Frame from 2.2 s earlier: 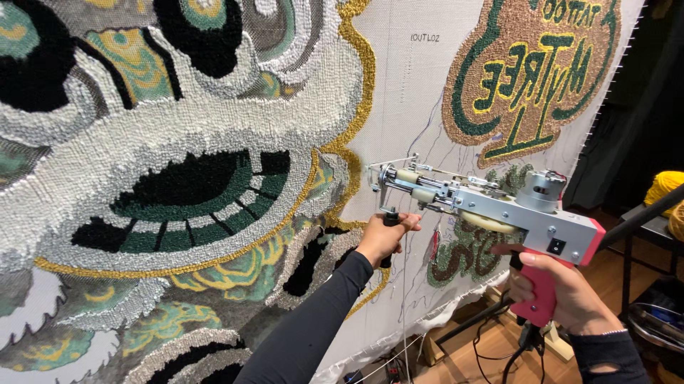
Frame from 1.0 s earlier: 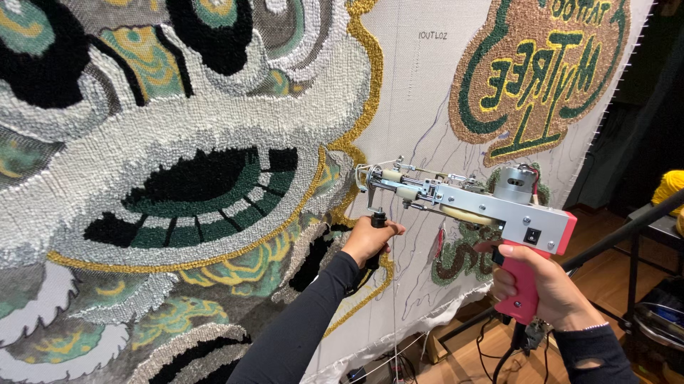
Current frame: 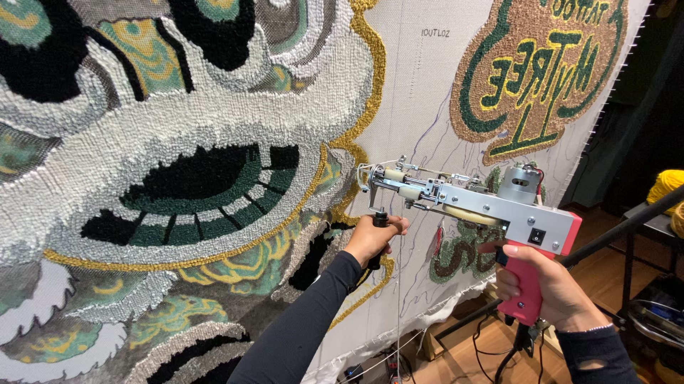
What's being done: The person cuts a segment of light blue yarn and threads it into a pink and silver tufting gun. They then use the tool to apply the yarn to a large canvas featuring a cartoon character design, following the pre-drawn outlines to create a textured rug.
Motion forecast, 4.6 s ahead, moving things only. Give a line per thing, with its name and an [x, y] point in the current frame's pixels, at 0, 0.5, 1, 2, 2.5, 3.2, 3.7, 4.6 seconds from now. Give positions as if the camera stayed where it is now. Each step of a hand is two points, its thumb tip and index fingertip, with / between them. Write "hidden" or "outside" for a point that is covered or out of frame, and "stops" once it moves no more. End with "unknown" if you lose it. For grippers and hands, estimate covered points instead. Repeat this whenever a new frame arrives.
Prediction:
pink and silver tufting gun: [495, 212] [479, 206] [440, 206] [429, 199] [449, 200] [535, 191] [522, 141] [485, 195]
pale yarn strand: [399, 299] [394, 293] [385, 291] [321, 296] [315, 303] [436, 280] [455, 270] [434, 281]
left hand: [405, 223]/[403, 225] [392, 217]/[395, 218] [373, 205]/[373, 210] [370, 191]/[373, 200] [380, 200]/[384, 197] [428, 214]/[433, 213] [404, 178]/[410, 183] [386, 206]/[392, 205]
right hand: [507, 248]/[481, 250] [489, 246]/[467, 248] [437, 244]/[434, 254] [429, 243]/[437, 260] [454, 244]/[449, 245] [620, 243]/[540, 230] [485, 367]/outside [548, 143]/[535, 163]

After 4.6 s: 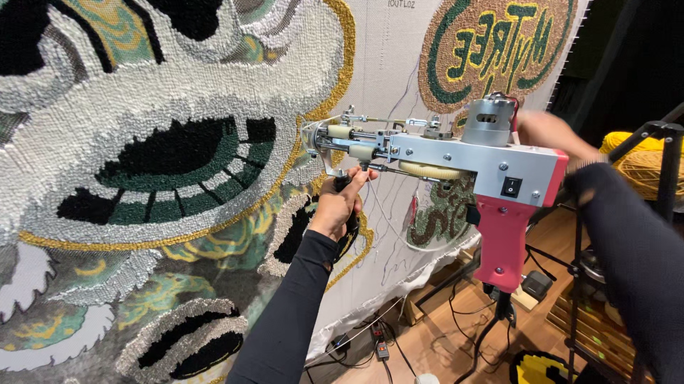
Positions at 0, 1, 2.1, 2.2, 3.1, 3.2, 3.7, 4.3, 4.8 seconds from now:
pink and silver tufting gun: [454, 157] [445, 184] [465, 167] [466, 165] [468, 160] [466, 159] [463, 156] [432, 143] [406, 148]
pale yarn strand: [411, 243] [551, 108] [371, 273] [367, 268] [367, 256] [366, 256] [362, 258] [354, 249] [321, 256]
left hand: [363, 174]/[369, 173] [355, 194]/[356, 186] [372, 187]/[375, 189] [374, 188]/[377, 190] [372, 174]/[372, 177] [370, 175]/[370, 179] [367, 174]/[367, 177] [351, 166]/[354, 172] [345, 168]/[342, 175]
right hand: [510, 108]/[499, 128] [629, 44]/[611, 61] [498, 190]/[470, 206] [505, 188]/[480, 198] [485, 188]/[466, 204] [486, 187]/[466, 202] [482, 186]/[467, 198] [444, 170]/[435, 186] [411, 179]/[410, 189]

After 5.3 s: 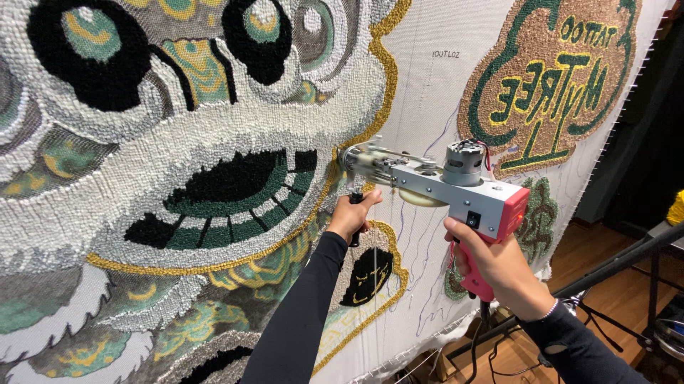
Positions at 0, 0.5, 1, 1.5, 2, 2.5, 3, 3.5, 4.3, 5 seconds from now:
pink and silver tufting gun: [444, 192] [451, 193] [489, 193] [542, 206] [511, 197] [494, 191] [452, 191] [453, 192] [525, 201] [510, 204]
pale yarn strand: [354, 288] [373, 277] [382, 283] [398, 310] [392, 311] [388, 296] [372, 282] [379, 278] [394, 309] [394, 313]
left hand: [377, 191]/[378, 199] [377, 192]/[379, 196] [398, 201]/[404, 204] [427, 213]/[428, 218] [407, 224]/[412, 228] [401, 212]/[401, 217] [377, 196]/[378, 200] [378, 193]/[377, 207] [412, 218]/[417, 226] [405, 223]/[411, 224]
right hand: [450, 225]/[453, 240] [457, 227]/[458, 242] [510, 229]/[486, 235] [570, 245]/[529, 249] [543, 234]/[509, 243] [520, 227]/[492, 236] [460, 225]/[456, 241] [463, 223]/[460, 244] [553, 243]/[515, 251] [537, 241]/[500, 253]

